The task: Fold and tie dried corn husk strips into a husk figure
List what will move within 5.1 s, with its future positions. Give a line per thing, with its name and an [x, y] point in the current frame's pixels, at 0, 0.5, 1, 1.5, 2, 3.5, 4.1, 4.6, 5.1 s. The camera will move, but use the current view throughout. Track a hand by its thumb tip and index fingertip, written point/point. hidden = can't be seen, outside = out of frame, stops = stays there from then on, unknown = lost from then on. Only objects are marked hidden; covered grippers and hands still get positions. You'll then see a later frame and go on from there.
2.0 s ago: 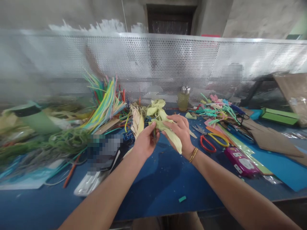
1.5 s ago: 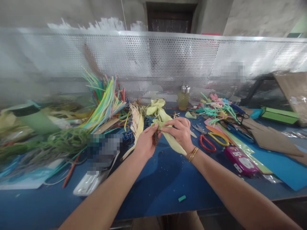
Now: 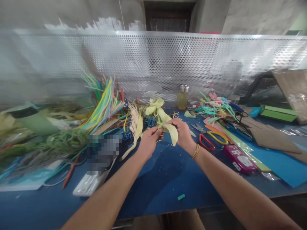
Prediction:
left hand: [165, 129]/[165, 133] [167, 133]/[164, 133] [165, 130]/[164, 129] [167, 131]/[166, 132] [164, 130]/[164, 128] [165, 135]/[165, 137] [159, 125]/[159, 124] [165, 129]/[162, 126] [162, 128]/[157, 131]
right hand: [166, 128]/[165, 129] [165, 127]/[169, 128] [168, 122]/[171, 128] [171, 123]/[169, 127] [167, 124]/[170, 127] [164, 134]/[163, 129] [165, 126]/[167, 128] [167, 123]/[169, 125] [163, 127]/[167, 130]

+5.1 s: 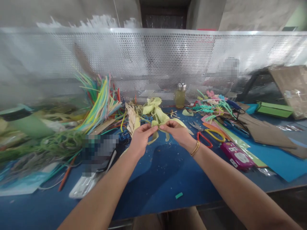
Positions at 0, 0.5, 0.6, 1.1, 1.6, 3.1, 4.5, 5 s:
pale green corn husk strip figure: [158, 127] [158, 128] [157, 128] [160, 133] stops
right hand: [160, 127]/[165, 130] [164, 131]/[165, 131] [164, 130]/[163, 129] [161, 130]/[160, 130] [166, 121]/[167, 123] [160, 129]/[157, 127] [161, 128]/[159, 129] [161, 129]/[161, 131]

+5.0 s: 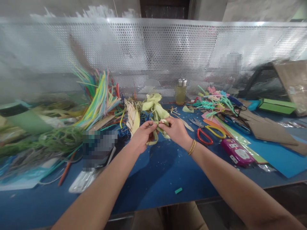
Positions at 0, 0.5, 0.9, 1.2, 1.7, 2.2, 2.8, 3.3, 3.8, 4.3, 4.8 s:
left hand: [159, 125]/[155, 127] [159, 124]/[157, 127] [156, 122]/[153, 127] [158, 122]/[155, 127] [152, 119]/[151, 126] [154, 121]/[154, 126] [157, 124]/[158, 125] [160, 125]/[158, 124] [159, 127]/[158, 127] [155, 124]/[150, 125] [153, 123]/[148, 124]
right hand: [160, 125]/[160, 127] [161, 123]/[162, 124] [166, 117]/[160, 112] [164, 121]/[158, 113] [163, 124]/[163, 127] [164, 126]/[164, 129] [163, 126]/[164, 129] [163, 124]/[164, 128] [164, 126]/[163, 128] [168, 118]/[163, 120] [166, 117]/[165, 124]

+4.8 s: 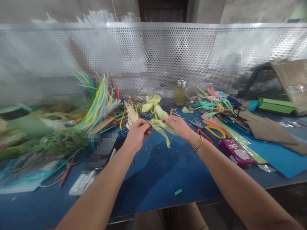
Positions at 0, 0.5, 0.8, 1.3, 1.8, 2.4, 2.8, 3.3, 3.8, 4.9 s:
pale green corn husk strip figure: [160, 127] [159, 125] [159, 124] [155, 123] [155, 129] [157, 131] [155, 129] [159, 129] [156, 130] [152, 133]
left hand: [152, 125]/[147, 126] [149, 127]/[145, 127] [146, 127]/[142, 126] [143, 123]/[140, 118] [146, 125]/[146, 122] [150, 125]/[150, 123] [136, 120]/[135, 116] [150, 118]/[154, 125] [155, 122]/[156, 122] [156, 124]/[156, 125]
right hand: [165, 118]/[164, 126] [168, 119]/[169, 123] [170, 116]/[170, 120] [167, 120]/[169, 122] [161, 129]/[160, 128] [159, 134]/[157, 129] [159, 135]/[158, 131] [157, 128]/[158, 122] [159, 131]/[157, 123] [161, 129]/[161, 129]

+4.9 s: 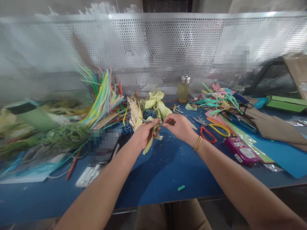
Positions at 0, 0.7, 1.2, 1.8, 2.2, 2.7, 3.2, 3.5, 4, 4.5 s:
pale green corn husk strip figure: [155, 129] [166, 140] [154, 126] [159, 126] [157, 126] [157, 127] [159, 125] stops
left hand: [159, 121]/[159, 122] [173, 133]/[174, 138] [149, 114]/[156, 112] [162, 122]/[158, 118] [158, 119]/[153, 112] [155, 118]/[154, 115] [156, 116]/[162, 116] [158, 118]/[162, 119] [162, 123]/[159, 127] [162, 124]/[159, 118]
right hand: [165, 126]/[164, 125] [165, 119]/[167, 122] [154, 130]/[162, 134] [160, 128]/[165, 133] [157, 131]/[164, 134] [157, 140]/[164, 141] [162, 126]/[162, 121] [164, 124]/[160, 121] [161, 124]/[164, 130] [162, 125]/[164, 129]

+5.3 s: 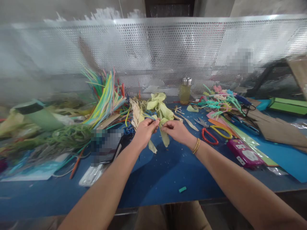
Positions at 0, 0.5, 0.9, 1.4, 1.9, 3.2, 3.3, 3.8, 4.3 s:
pale green corn husk strip figure: [160, 128] [163, 133] [164, 135] [165, 138] [160, 131] [160, 130] [161, 130] [163, 133] [163, 133]
left hand: [161, 121]/[159, 124] [167, 124]/[167, 129] [169, 127]/[168, 131] [171, 130]/[171, 136] [164, 127]/[165, 125] [161, 127]/[163, 123] [163, 128]/[163, 124] [168, 127]/[164, 132] [168, 128]/[165, 132]
right hand: [163, 128]/[165, 132] [164, 120]/[168, 128] [165, 120]/[167, 123] [167, 119]/[168, 122] [164, 128]/[163, 128] [170, 126]/[165, 124] [170, 122]/[165, 124] [164, 124]/[165, 126] [165, 121]/[168, 125]

